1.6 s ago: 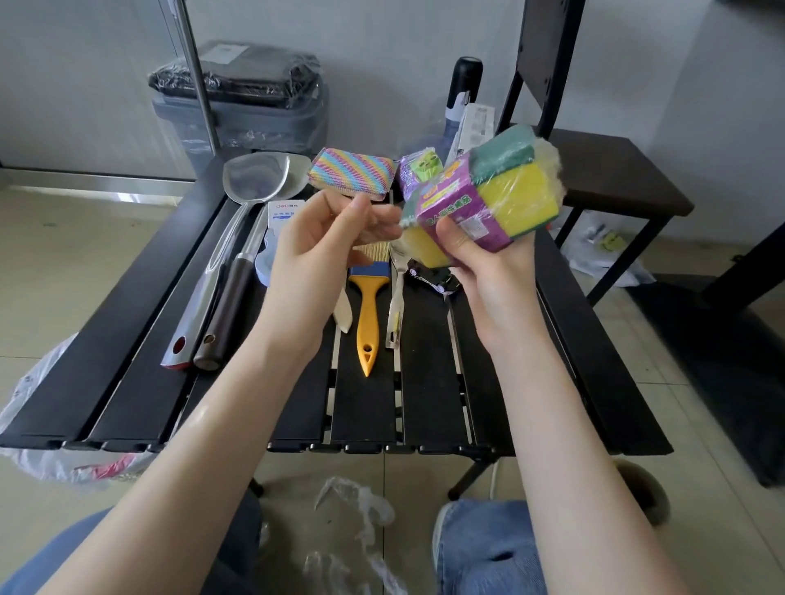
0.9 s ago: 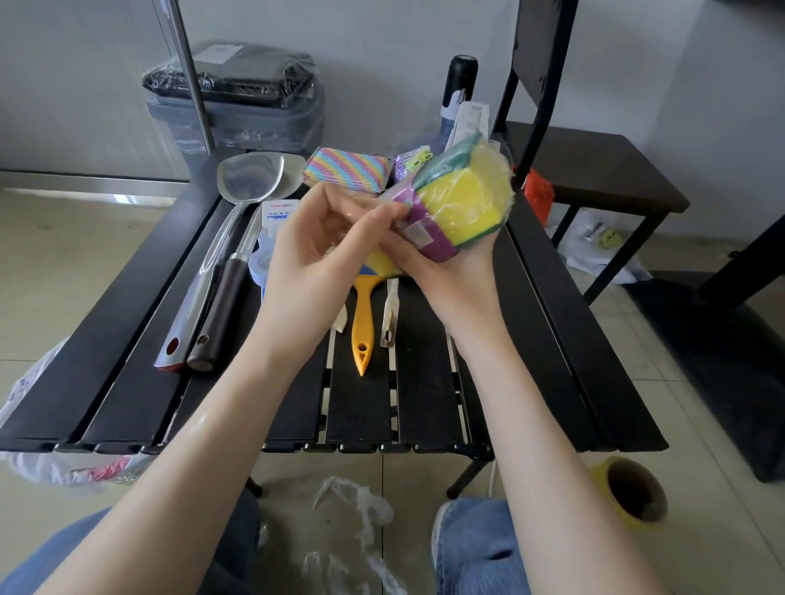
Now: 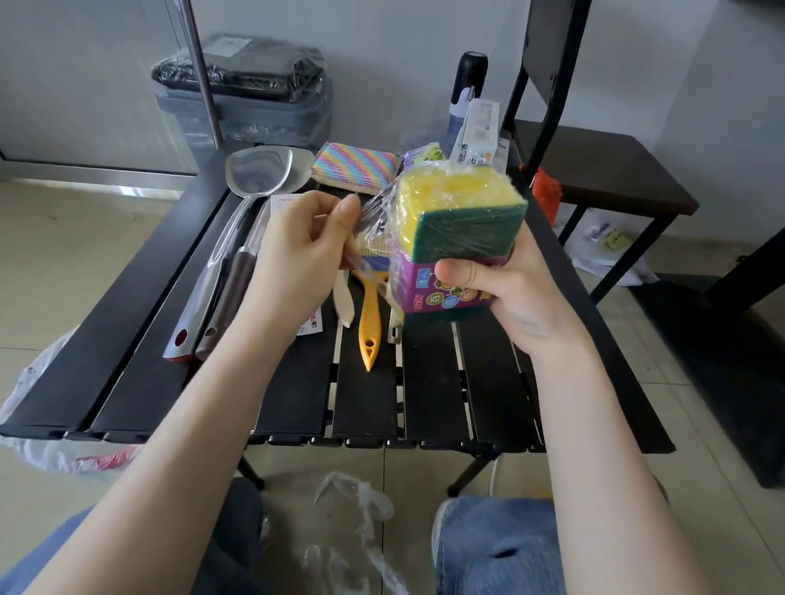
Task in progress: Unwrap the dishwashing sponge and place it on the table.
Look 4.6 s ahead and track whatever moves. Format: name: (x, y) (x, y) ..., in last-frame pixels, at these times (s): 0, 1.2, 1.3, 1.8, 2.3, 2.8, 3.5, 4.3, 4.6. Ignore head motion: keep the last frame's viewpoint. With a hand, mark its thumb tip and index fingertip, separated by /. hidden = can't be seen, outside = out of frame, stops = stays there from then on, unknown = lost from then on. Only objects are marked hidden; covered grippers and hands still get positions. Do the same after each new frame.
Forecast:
yellow and green sponge pack: (456, 243) (443, 242) (442, 242) (416, 248) (442, 249) (402, 251) (429, 248) (425, 248) (407, 251)
clear plastic sponge wrap: (395, 227) (400, 230) (387, 227) (350, 223) (392, 235) (386, 222) (359, 244) (361, 241) (349, 239)
left hand: (350, 193)/(359, 219) (377, 188)/(378, 231) (363, 184)/(373, 209) (295, 161)/(309, 198) (368, 199)/(366, 227) (379, 231)/(363, 223) (291, 191)/(318, 209) (324, 191)/(338, 224) (315, 165)/(347, 188)
right hand: (435, 261)/(443, 201) (410, 229)/(466, 202) (410, 229)/(466, 201) (382, 239)/(437, 200) (404, 226)/(484, 191) (442, 197)/(408, 204) (423, 254)/(401, 230) (396, 262)/(430, 206) (380, 265)/(425, 185)

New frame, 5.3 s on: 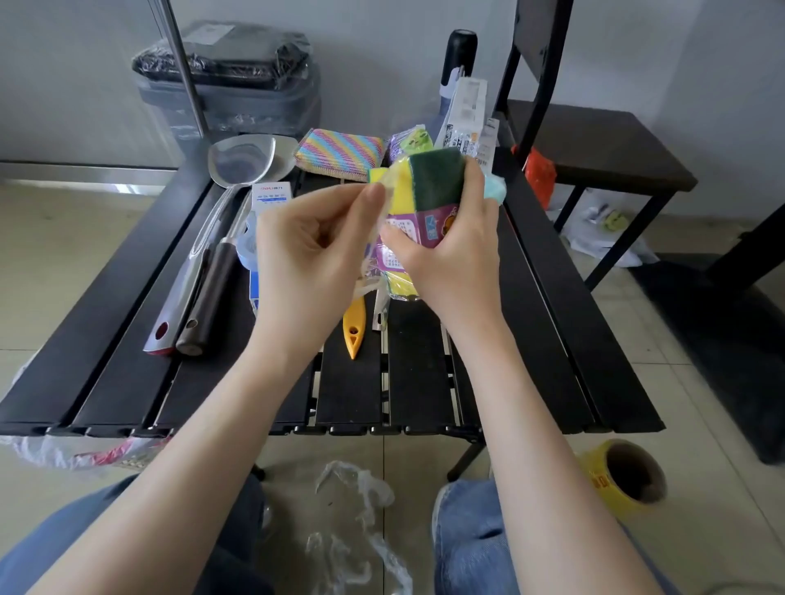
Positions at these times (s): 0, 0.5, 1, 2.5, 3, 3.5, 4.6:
yellow and green sponge pack: (420, 215) (485, 204) (418, 199) (398, 207) (398, 226) (489, 235) (517, 275)
clear plastic sponge wrap: (383, 221) (415, 224) (363, 216) (345, 202) (361, 217) (357, 240) (220, 222)
left hand: (369, 184)/(377, 221) (406, 244)/(395, 270) (404, 210)/(388, 204) (367, 195)/(361, 170) (341, 204)/(384, 200) (380, 239)/(383, 215) (207, 200)/(207, 191)
right hand: (386, 222)/(459, 154) (444, 199)/(512, 168) (383, 189)/(447, 162) (430, 183)/(409, 175) (421, 195)/(433, 193) (464, 213)/(513, 180) (225, 220)/(234, 201)

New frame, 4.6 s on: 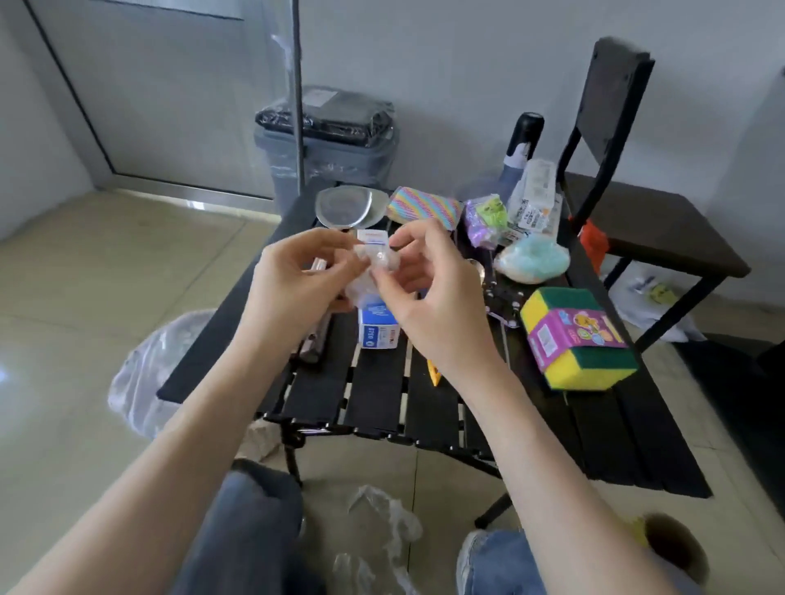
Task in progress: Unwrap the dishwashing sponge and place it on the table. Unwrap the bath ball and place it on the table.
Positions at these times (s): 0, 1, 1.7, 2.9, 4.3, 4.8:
teal and cream mesh bath ball: (532, 259) (532, 259) (538, 257) (467, 252) (469, 297) (466, 283)
clear plastic bath ball wrap: (530, 260) (530, 260) (530, 260) (431, 252) (451, 288) (457, 291)
left hand: (364, 251)/(368, 245) (249, 227)/(256, 199) (532, 262)/(511, 236) (402, 226)/(409, 242) (452, 297)/(460, 288) (472, 292)/(438, 296)
right hand: (376, 266)/(387, 255) (355, 227)/(348, 181) (550, 256)/(563, 241) (466, 255)/(481, 235) (479, 259)/(461, 267) (468, 266)/(473, 265)

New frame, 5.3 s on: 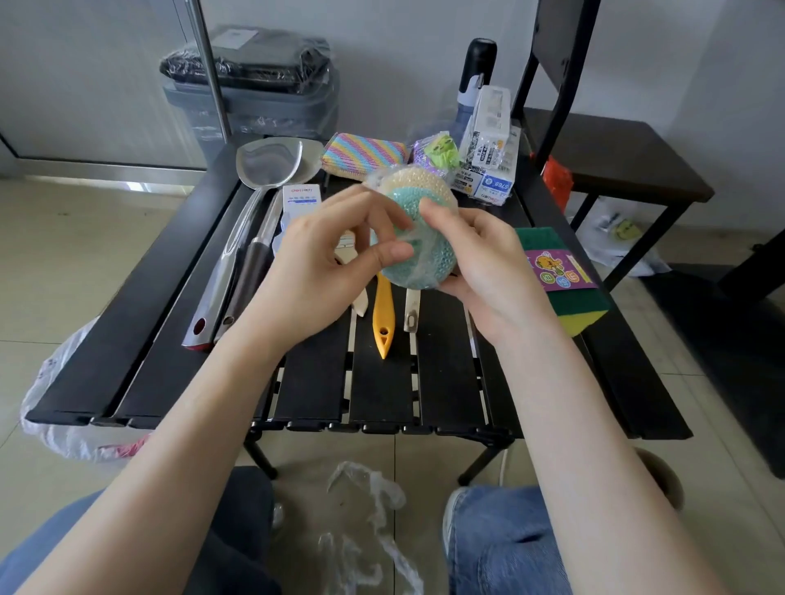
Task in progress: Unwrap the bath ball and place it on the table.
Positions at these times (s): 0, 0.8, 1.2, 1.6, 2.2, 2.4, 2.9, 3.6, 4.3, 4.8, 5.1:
teal and cream mesh bath ball: (415, 228) (428, 216) (419, 221) (432, 213) (437, 216) (445, 205) (449, 200) (364, 270) (370, 304) (382, 261) (439, 227)
clear plastic bath ball wrap: (402, 233) (387, 225) (382, 213) (375, 211) (369, 214) (375, 217) (367, 208) (357, 217) (366, 243) (367, 209) (372, 212)
left hand: (412, 241)/(391, 250) (380, 208)/(364, 214) (380, 198)/(373, 219) (338, 185)/(343, 212) (319, 169)/(328, 204) (324, 159)/(331, 196) (300, 145)/(321, 195) (323, 146)/(363, 178) (333, 169)/(346, 203) (339, 165)/(357, 192) (333, 160)/(337, 190)
right hand: (417, 202)/(422, 211) (462, 179)/(449, 163) (442, 173)/(426, 183) (457, 178)/(442, 177) (472, 187)/(433, 183) (492, 177)/(460, 175) (495, 165)/(463, 166) (448, 194)/(435, 181) (379, 230)/(386, 246) (383, 209)/(370, 203) (408, 203)/(429, 176)

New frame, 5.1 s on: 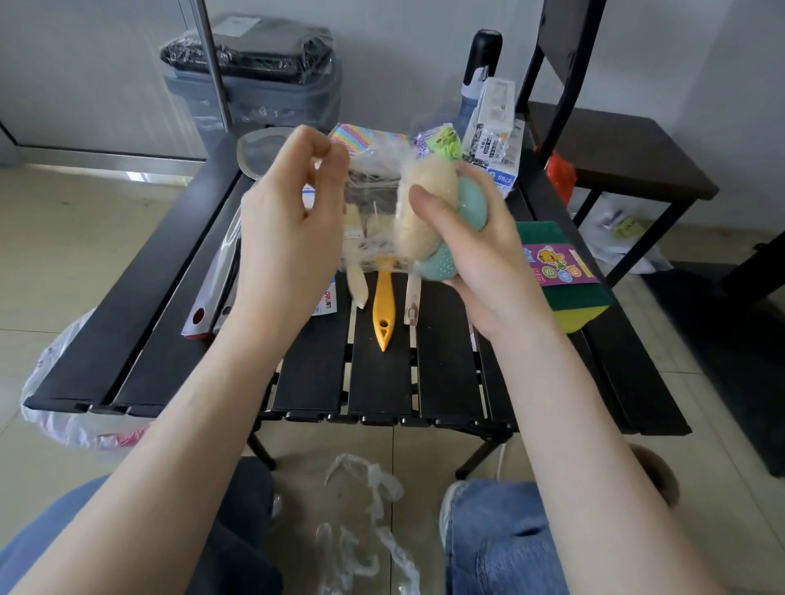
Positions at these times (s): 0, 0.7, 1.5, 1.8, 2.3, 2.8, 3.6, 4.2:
teal and cream mesh bath ball: (442, 218) (486, 199) (463, 196) (457, 205) (421, 240) (412, 247) (402, 253) (411, 251)
clear plastic bath ball wrap: (374, 202) (423, 219) (386, 195) (394, 181) (390, 197) (404, 191) (393, 200) (385, 206)
left hand: (335, 149)/(339, 180) (382, 248)/(401, 258) (332, 161)/(336, 194) (344, 157)/(363, 187) (375, 185)/(368, 206) (402, 179)/(334, 265) (373, 187)/(339, 227) (379, 216)/(335, 208)
right hand: (410, 194)/(432, 166) (469, 163)/(502, 153) (474, 169)/(493, 142) (492, 177)/(483, 135) (393, 220)/(423, 193) (424, 194)/(406, 194) (433, 209)/(423, 239) (427, 206)/(423, 196)

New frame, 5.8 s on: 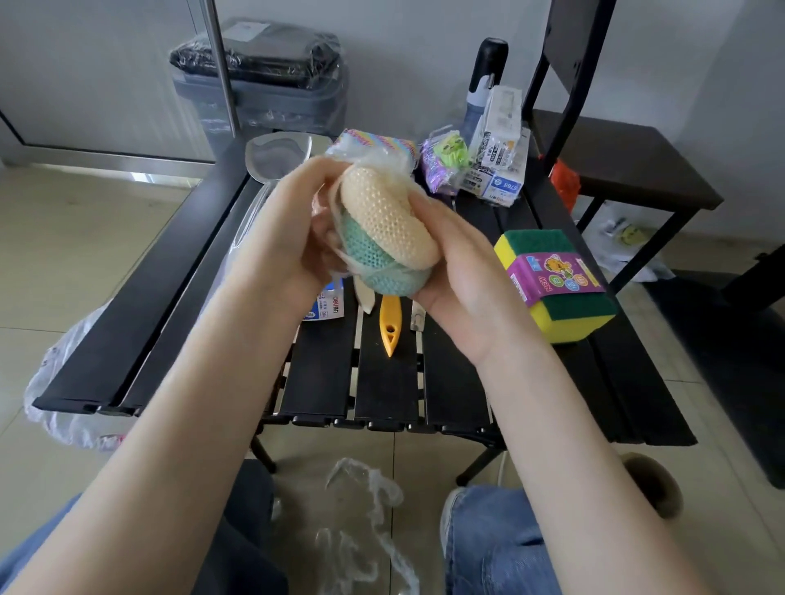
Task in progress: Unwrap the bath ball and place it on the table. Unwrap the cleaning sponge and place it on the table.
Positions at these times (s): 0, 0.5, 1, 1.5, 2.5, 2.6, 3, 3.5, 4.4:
teal and cream mesh bath ball: (384, 229) (381, 216) (379, 204) (420, 209) (472, 207) (472, 210) stops
clear plastic bath ball wrap: (350, 178) (350, 211) (350, 241) (302, 173) (421, 174) (423, 172) (334, 145) hidden hidden

